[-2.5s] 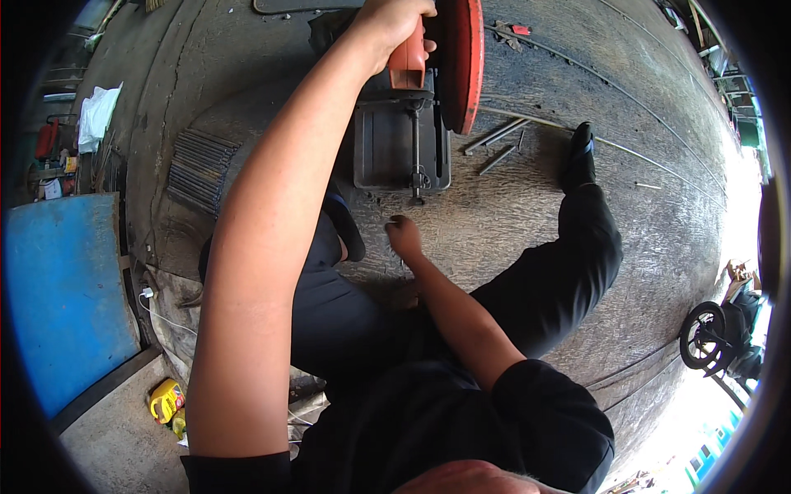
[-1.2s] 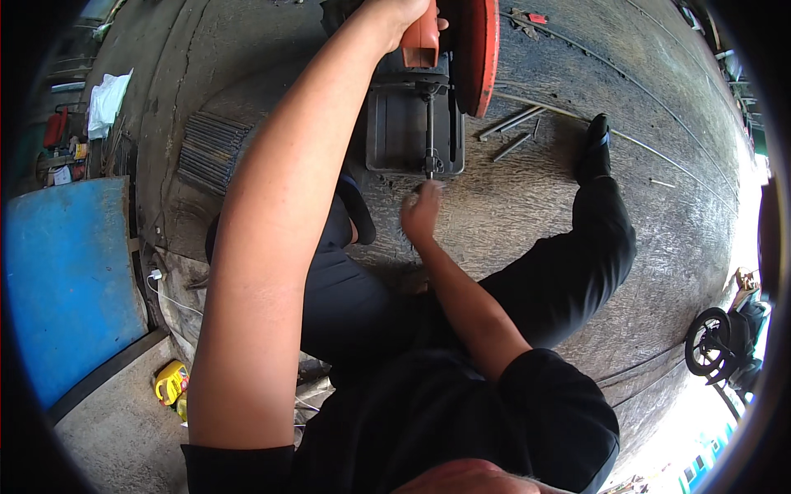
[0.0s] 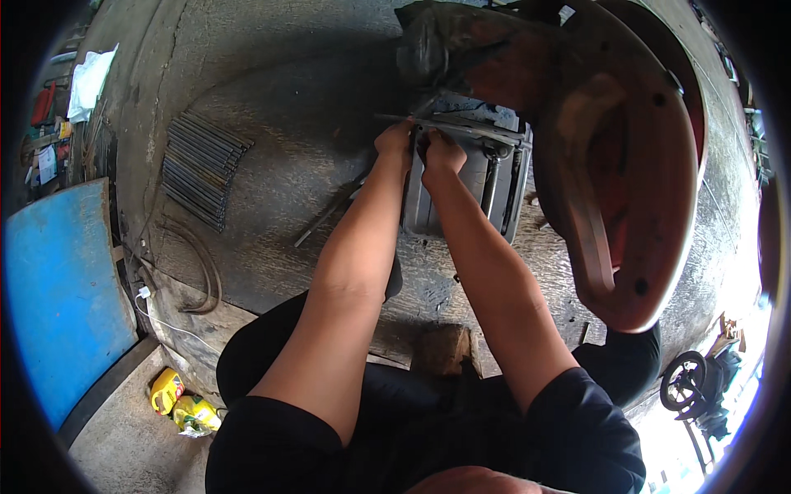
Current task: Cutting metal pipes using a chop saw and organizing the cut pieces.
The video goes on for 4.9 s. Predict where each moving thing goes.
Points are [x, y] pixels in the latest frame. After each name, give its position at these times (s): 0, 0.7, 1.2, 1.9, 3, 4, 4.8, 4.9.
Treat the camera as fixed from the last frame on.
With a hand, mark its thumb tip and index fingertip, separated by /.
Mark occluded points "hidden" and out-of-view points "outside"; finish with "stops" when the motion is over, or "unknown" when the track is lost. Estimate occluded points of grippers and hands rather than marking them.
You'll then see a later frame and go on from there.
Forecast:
orange chop saw: [593, 154] [593, 154] [593, 154] [593, 154] [593, 154] [608, 165] [591, 151] [588, 152]
gray metal pipe: [439, 125] [332, 166] [378, 324] [699, 301] [705, 276] [540, 241] [530, 247] [529, 244]
left hand: [410, 114]/[409, 122] [278, 172]/[281, 169] [335, 299]/[350, 285] [708, 322]/[701, 298] [709, 319]/[716, 279] [642, 135]/[608, 61] [618, 102]/[588, 59] [615, 102]/[585, 57]
right hand: [432, 129]/[429, 128] [356, 158]/[351, 158] [440, 366]/[403, 348] [671, 327]/[691, 290] [712, 270]/[706, 256] [550, 226]/[534, 236] [537, 233]/[521, 246] [535, 232]/[519, 246]

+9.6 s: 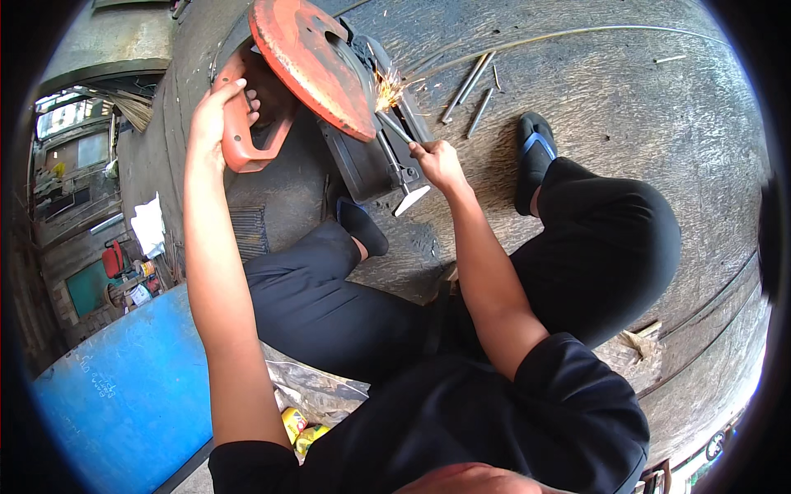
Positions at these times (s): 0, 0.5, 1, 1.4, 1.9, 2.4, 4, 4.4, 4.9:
gray metal pipe: [426, 158] [433, 150] [434, 157] [437, 158] [439, 157] [439, 157] [455, 95] stops
right hand: [412, 145]/[416, 154] [429, 134]/[422, 156] [419, 142]/[418, 163] [418, 145]/[421, 163] [419, 145]/[426, 162] [416, 144]/[425, 152] [429, 100]/[432, 102] [428, 96]/[429, 95] [409, 100]/[429, 98]

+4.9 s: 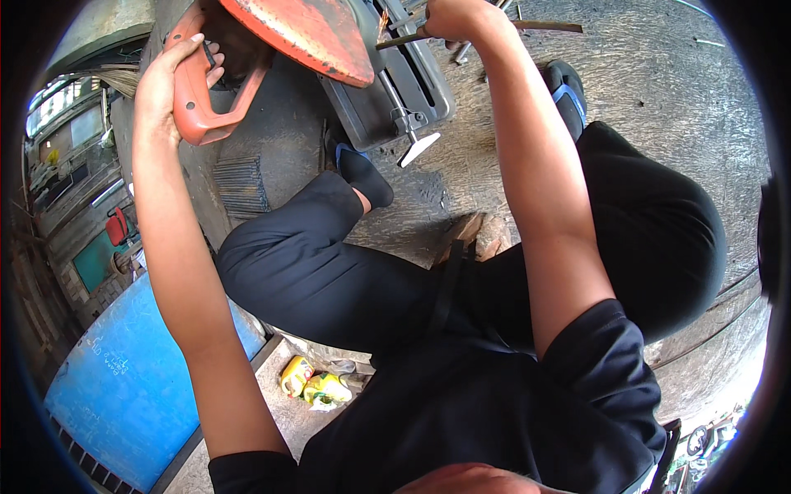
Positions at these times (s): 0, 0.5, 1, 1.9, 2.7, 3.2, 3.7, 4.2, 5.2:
orange chop saw: [279, 44] [284, 41] [284, 44] [281, 53] [282, 57] [283, 56] [283, 58] [281, 49] [133, 115]
gray metal pipe: [473, 27] [477, 26] [499, 31] [465, 70] [460, 78] [462, 78] [460, 79] [472, 53] [222, 93]
left hand: [198, 37]/[204, 35] [199, 34]/[205, 32] [200, 33]/[208, 29] [194, 36]/[197, 36] [192, 37]/[194, 36] [193, 36]/[193, 36] [194, 37]/[195, 34] [192, 35]/[196, 33] [202, 120]/[209, 86]
right hand: [417, 36]/[443, 35] [426, 26]/[439, 24] [466, 32]/[470, 32] [434, 56]/[435, 71] [428, 66]/[435, 76] [429, 70]/[438, 74] [425, 74]/[438, 72] [429, 47]/[441, 42] [224, 77]/[252, 87]

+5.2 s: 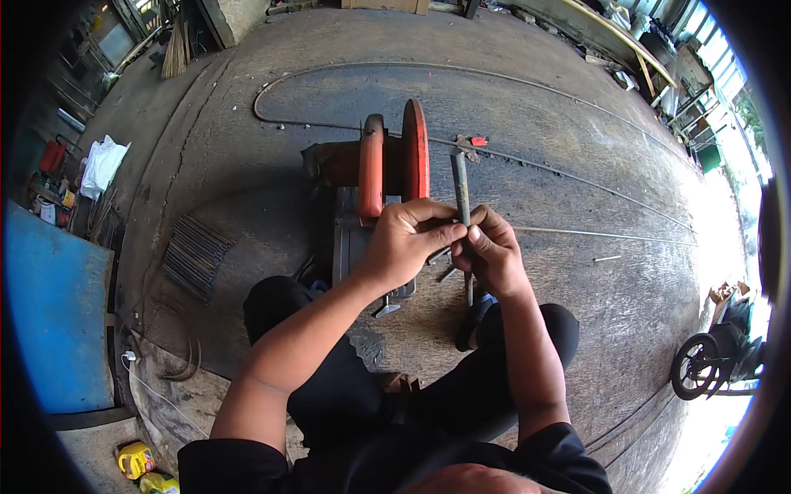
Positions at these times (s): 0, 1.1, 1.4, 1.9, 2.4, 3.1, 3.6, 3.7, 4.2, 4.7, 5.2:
orange chop saw: [388, 170] [399, 190] [402, 198] [379, 201] [366, 197] [365, 193] [363, 191] [362, 191] [365, 196] [407, 196] [385, 164]
gray metal pipe: [466, 228] [520, 221] [487, 239] [437, 230] [415, 227] [411, 224] [412, 224] [412, 224] [412, 229] [525, 226] [482, 221]
left hand: [461, 231]/[465, 222] [392, 160]/[373, 142] [385, 158]/[370, 141] [374, 143]/[358, 138] [364, 141]/[345, 134] [363, 139]/[344, 132] [361, 136]/[343, 131] [361, 137]/[343, 131] [365, 139]/[347, 133] [387, 144]/[367, 125] [473, 223]/[479, 211]
right hand: [472, 225]/[467, 234] [505, 208]/[505, 216] [466, 230]/[470, 237] [447, 229]/[453, 235] [439, 227]/[448, 235] [437, 227]/[444, 232] [437, 228]/[445, 231] [437, 229]/[444, 230] [436, 233]/[438, 232] [501, 229]/[504, 225] [479, 223]/[486, 223]

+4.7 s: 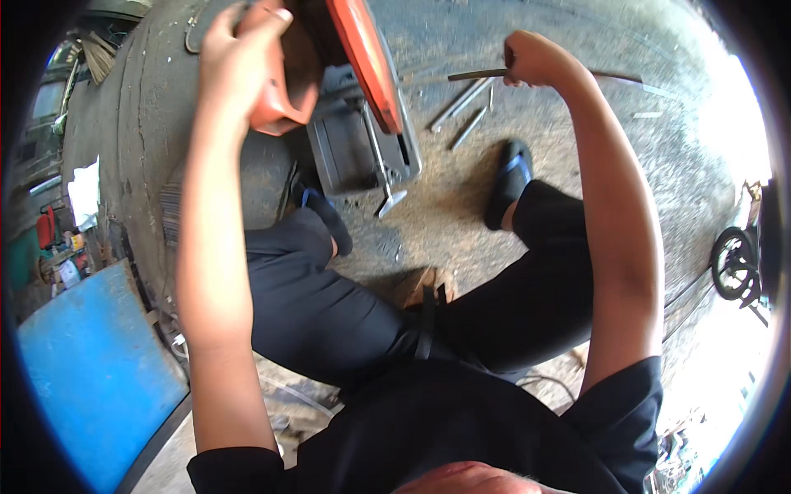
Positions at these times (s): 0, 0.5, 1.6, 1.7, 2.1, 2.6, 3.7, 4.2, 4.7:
orange chop saw: [334, 68] [185, 67] [185, 67] [185, 67] [185, 67] [185, 67] [185, 67] [185, 67] [318, 52]
gray metal pipe: [544, 72] [449, 77] [454, 89] [482, 79] [514, 29] [449, 91] [369, 143] [353, 158] [456, 141]
left hand: [274, 13]/[249, 5] [424, 86]/[434, 56] [419, 97]/[428, 65] [412, 73]/[418, 35] [460, 95]/[469, 48] [442, 95]/[446, 2] [354, 78]/[321, 23] [311, 64]/[307, 26] [264, 30]/[262, 24]
right hand: [509, 77]/[513, 71] [443, 83]/[465, 77] [477, 62]/[444, 72] [521, 13]/[489, 13] outside [477, 120]/[406, 117] [436, 123]/[308, 120] [437, 103]/[309, 133] [463, 118]/[434, 120]

